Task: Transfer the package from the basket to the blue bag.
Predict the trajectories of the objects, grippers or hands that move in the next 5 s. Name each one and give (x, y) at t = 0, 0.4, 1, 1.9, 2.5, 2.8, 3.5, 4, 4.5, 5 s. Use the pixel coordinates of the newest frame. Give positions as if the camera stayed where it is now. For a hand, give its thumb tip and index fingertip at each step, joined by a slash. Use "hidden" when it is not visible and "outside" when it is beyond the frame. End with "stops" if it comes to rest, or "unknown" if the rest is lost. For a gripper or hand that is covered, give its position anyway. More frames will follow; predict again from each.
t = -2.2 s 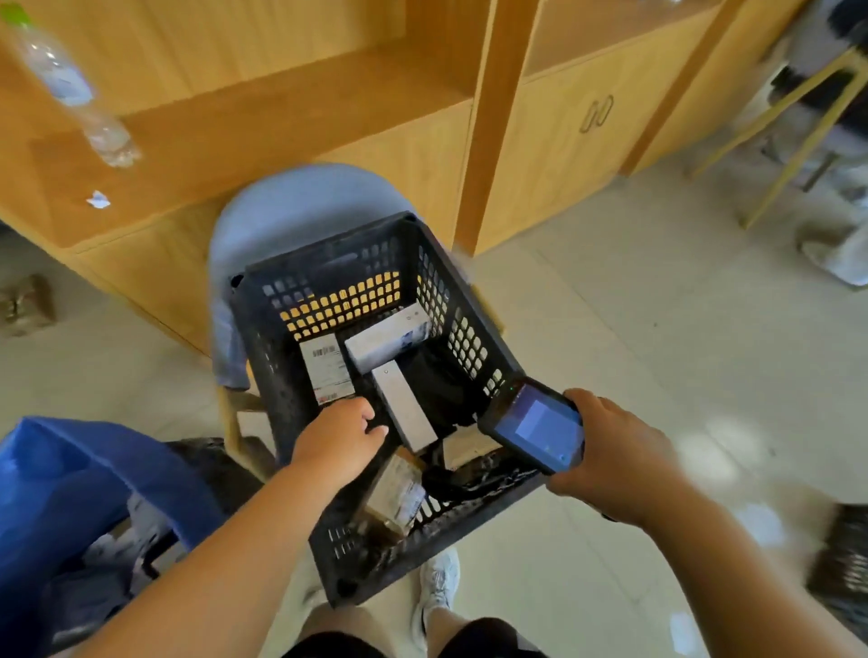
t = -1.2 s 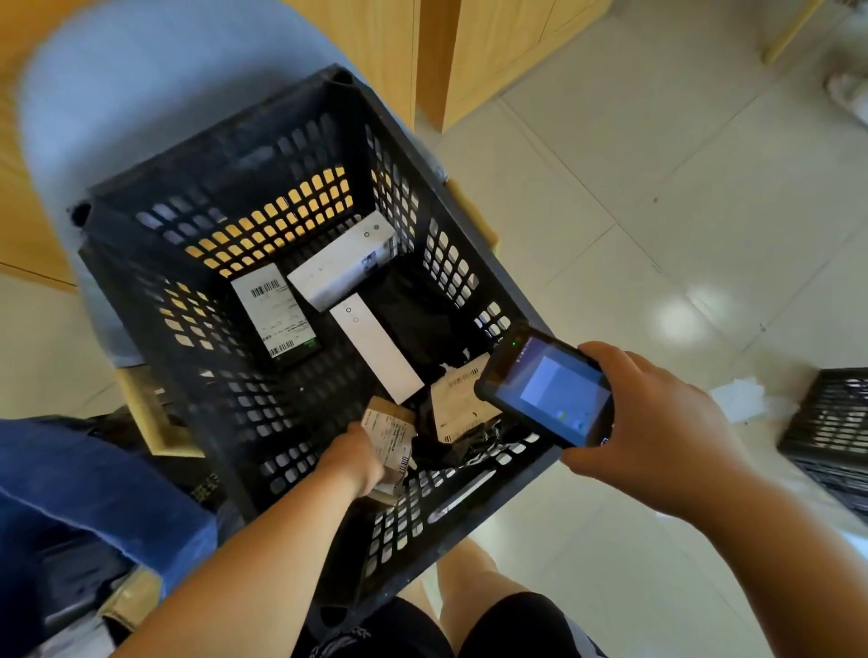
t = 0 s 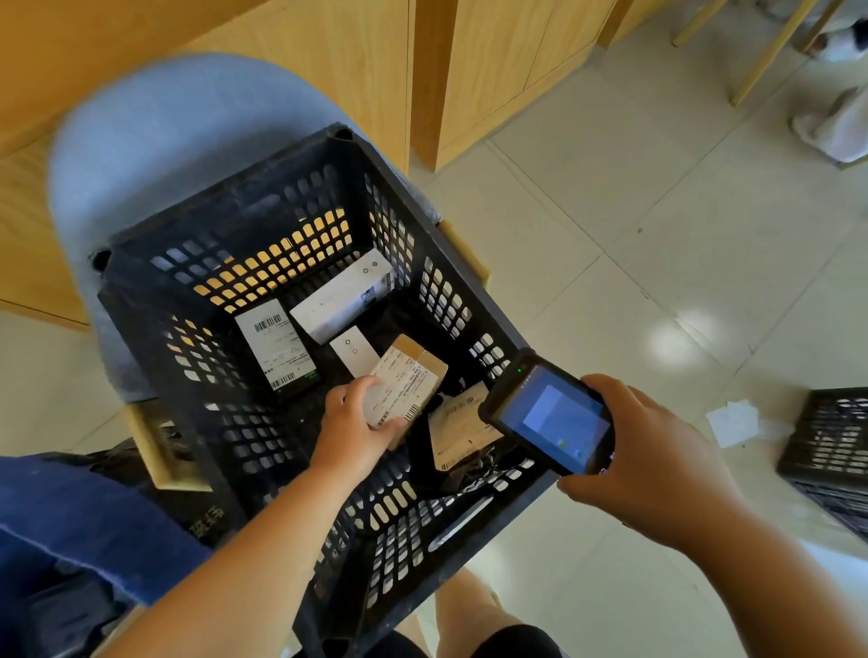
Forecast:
handheld barcode scanner: (551, 415) (547, 411) (553, 400) (524, 393) (503, 423) (451, 444) outside outside outside outside
small brown cardboard box: (403, 387) (400, 375) (409, 384) (359, 353) (278, 329) (238, 371) outside outside (105, 598) (51, 571)
left hand: (403, 422)/(381, 379) (403, 426)/(352, 364) (397, 387)/(387, 379) (358, 387)/(319, 374) (296, 412)/(195, 375) (233, 466)/(154, 438) outside outside outside outside
right hand: (559, 482)/(573, 383) (555, 479)/(568, 382) (561, 465)/(574, 371) (541, 456)/(544, 358) (526, 495)/(521, 378) (476, 522)/(475, 386) outside outside outside outside

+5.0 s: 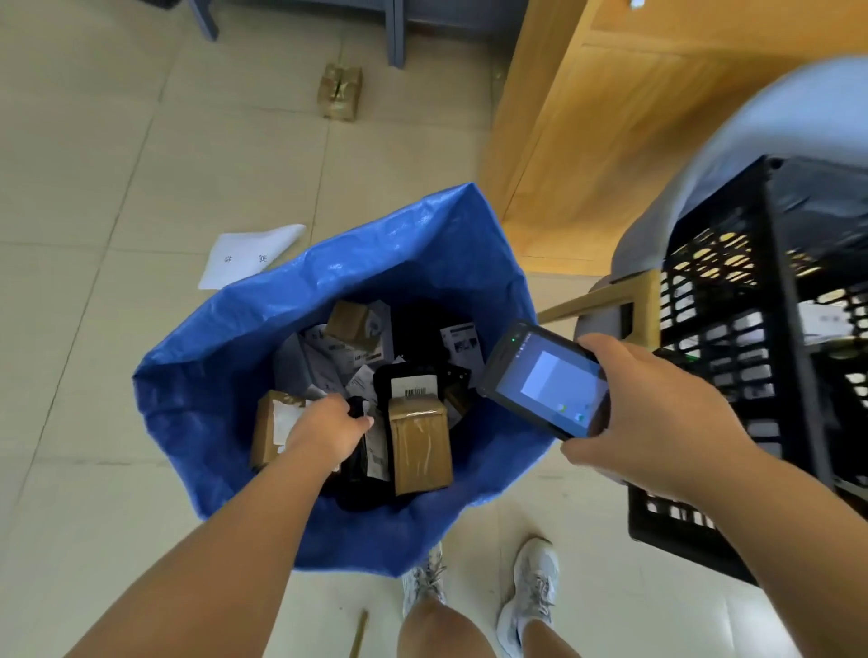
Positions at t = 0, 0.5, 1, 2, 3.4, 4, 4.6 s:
handheld barcode scanner: (548, 383) outside outside outside outside outside outside
white box with blue logo: (798, 403) (798, 403) (798, 403) (758, 402) outside outside outside
left hand: (369, 414)/(341, 420) (487, 381)/(452, 373) (813, 379)/(764, 366) (799, 433)/(740, 366) outside outside outside
right hand: (565, 449)/(574, 358) outside outside outside outside outside outside

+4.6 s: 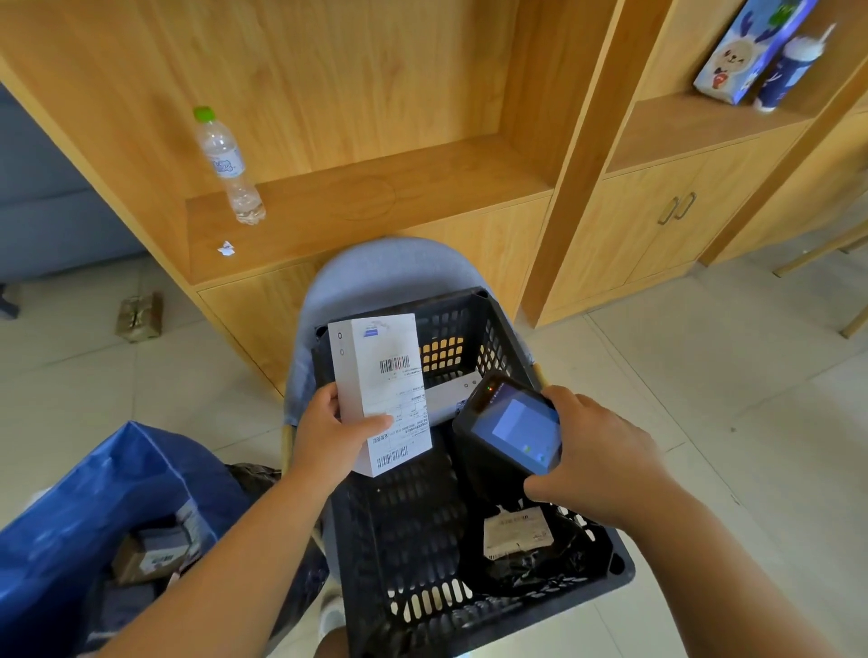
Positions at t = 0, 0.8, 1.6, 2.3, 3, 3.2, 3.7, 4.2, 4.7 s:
handheld barcode scanner: (511, 426) (200, 514) (115, 547) (83, 568) (288, 537) (414, 503) (532, 458) (503, 434) (503, 443)
white box with blue logo: (381, 393) (99, 584) (114, 609) (129, 581) (129, 581) (129, 581) hidden hidden hidden
left hand: (387, 420)/(361, 390) (82, 612)/(50, 599) (89, 616)/(69, 623) (63, 640)/(58, 644) (142, 563)/(144, 551) (250, 488)/(245, 481) (437, 441)/(433, 430) (427, 424)/(418, 384) (433, 400)/(421, 378)
right hand: (520, 478)/(536, 403) (198, 581)/(231, 477) (111, 596)/(134, 517) (74, 630)/(105, 539) (263, 625)/(322, 495) (397, 578)/(442, 463) (522, 500)/(559, 430) (486, 464)/(529, 409) (489, 479)/(528, 422)

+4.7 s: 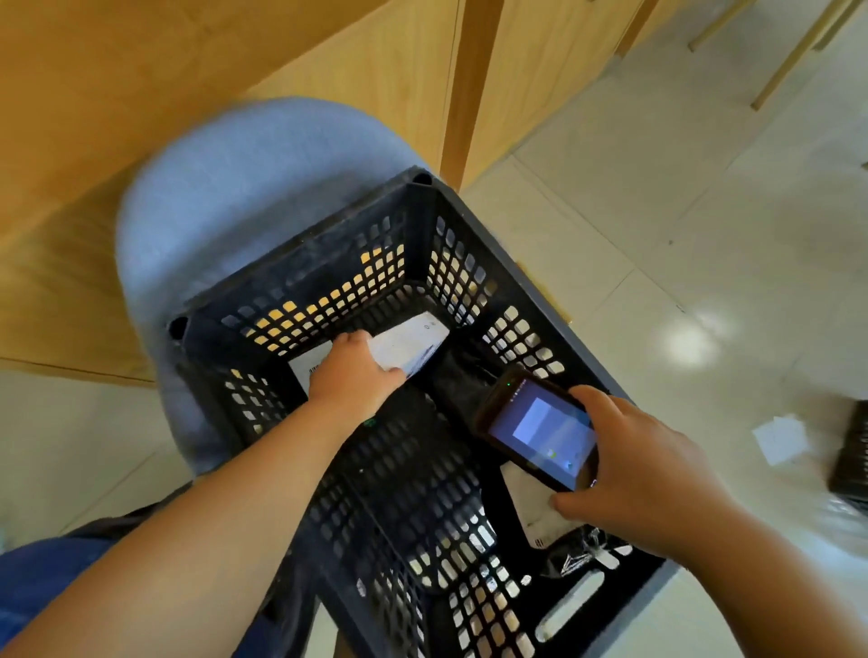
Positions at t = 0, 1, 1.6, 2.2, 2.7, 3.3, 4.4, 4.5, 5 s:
handheld barcode scanner: (540, 431) (570, 465) (581, 475) (651, 475) (673, 545) (661, 572) outside outside outside
white box with red mark: (401, 347) (435, 497) (432, 492) (407, 404) (340, 356) (306, 382) outside outside (188, 592)
left hand: (398, 368)/(368, 339) (451, 493)/(414, 458) (442, 486)/(416, 452) (419, 431)/(374, 402) (373, 433)/(287, 415) (326, 515)/(229, 506) outside outside outside
right hand: (545, 501)/(560, 383) (574, 530)/(586, 429) (584, 538)/(599, 430) (666, 566)/(681, 434) (718, 642)/(688, 474) outside/(682, 496) outside outside outside

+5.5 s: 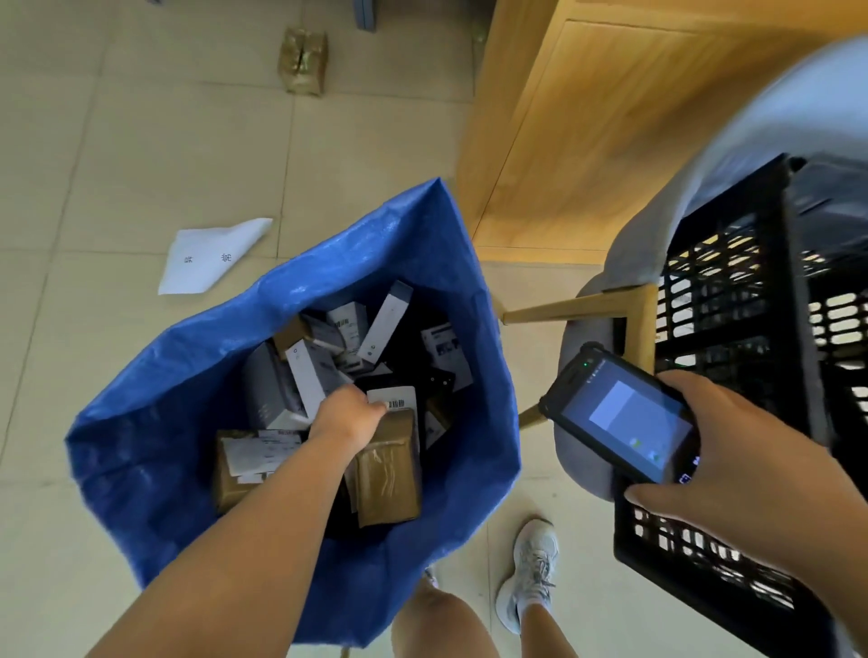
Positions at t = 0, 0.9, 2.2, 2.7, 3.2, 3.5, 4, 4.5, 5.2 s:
handheld barcode scanner: (624, 418) outside outside outside outside outside outside outside (721, 430)
black and green box with white label: outside outside (714, 324) (776, 362) outside outside outside outside (406, 452)
left hand: (381, 402)/(363, 417) outside (711, 367)/(656, 320) (734, 370)/(715, 346) outside outside outside outside (386, 479)/(371, 469)
right hand: (620, 504)/(651, 382) outside outside outside outside outside outside outside (741, 538)/(765, 388)

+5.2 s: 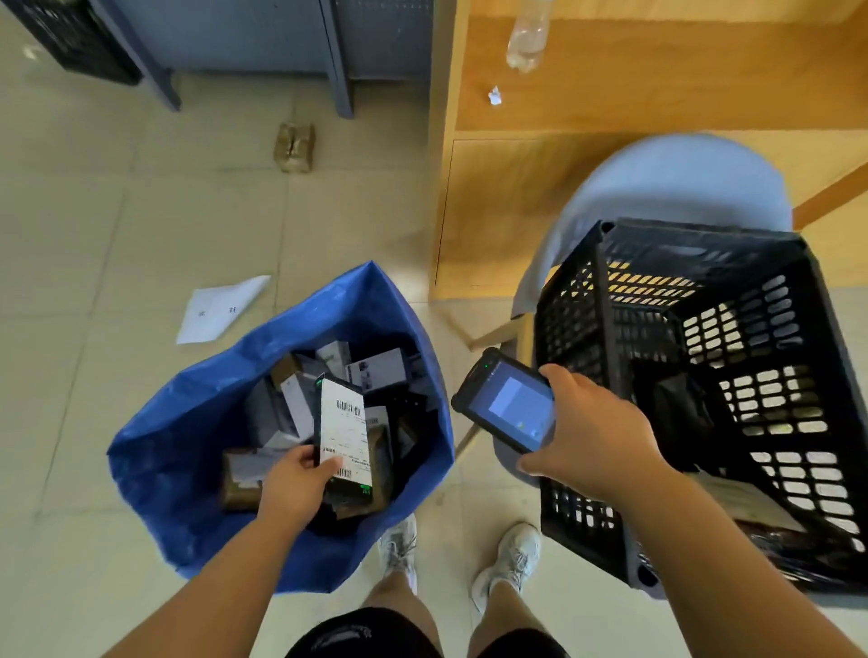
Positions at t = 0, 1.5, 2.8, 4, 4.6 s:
handheld barcode scanner: (509, 400) (583, 405) outside outside outside
black plastic-wrapped parcel: (674, 410) (674, 410) (674, 410) (693, 397) (701, 386)
left hand: (337, 461)/(329, 456) (403, 370)/(398, 374) (747, 515)/(704, 523) (762, 425)/(749, 401) (779, 421)/(770, 392)
right hand: (513, 460)/(538, 374) (578, 472)/(620, 373) outside outside outside

